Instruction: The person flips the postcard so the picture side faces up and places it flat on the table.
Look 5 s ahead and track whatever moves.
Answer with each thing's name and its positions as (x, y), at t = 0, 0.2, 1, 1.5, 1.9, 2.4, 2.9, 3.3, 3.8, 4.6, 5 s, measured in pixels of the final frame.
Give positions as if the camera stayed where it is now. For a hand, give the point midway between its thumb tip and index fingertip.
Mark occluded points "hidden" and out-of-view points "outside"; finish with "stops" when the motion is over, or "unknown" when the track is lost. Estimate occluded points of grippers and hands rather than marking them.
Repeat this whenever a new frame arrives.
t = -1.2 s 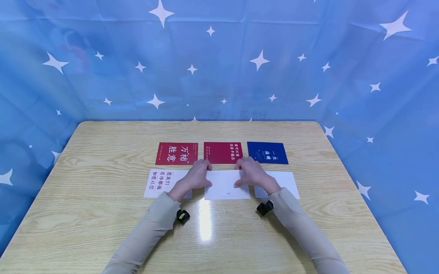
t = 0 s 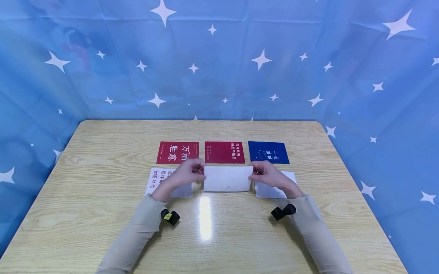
left hand: (211, 175) (211, 175) (207, 175) (210, 178) (211, 182) (211, 183) (212, 183) (212, 183) (220, 178) (258, 175) (267, 173)
right hand: (253, 176) (253, 176) (255, 175) (251, 180) (250, 183) (250, 186) (249, 186) (248, 184) (255, 177) (281, 172) (290, 171)

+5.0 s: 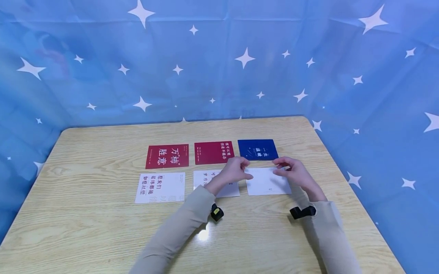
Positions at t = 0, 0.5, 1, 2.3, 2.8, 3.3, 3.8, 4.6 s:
white postcard with red and gray Chinese text: (268, 181) (268, 181) (268, 181) (268, 181) (268, 181) (271, 178) (271, 174) (272, 173)
right hand: (280, 167) (284, 169) (286, 172) (286, 173) (290, 175) (297, 175) (299, 173) (301, 176)

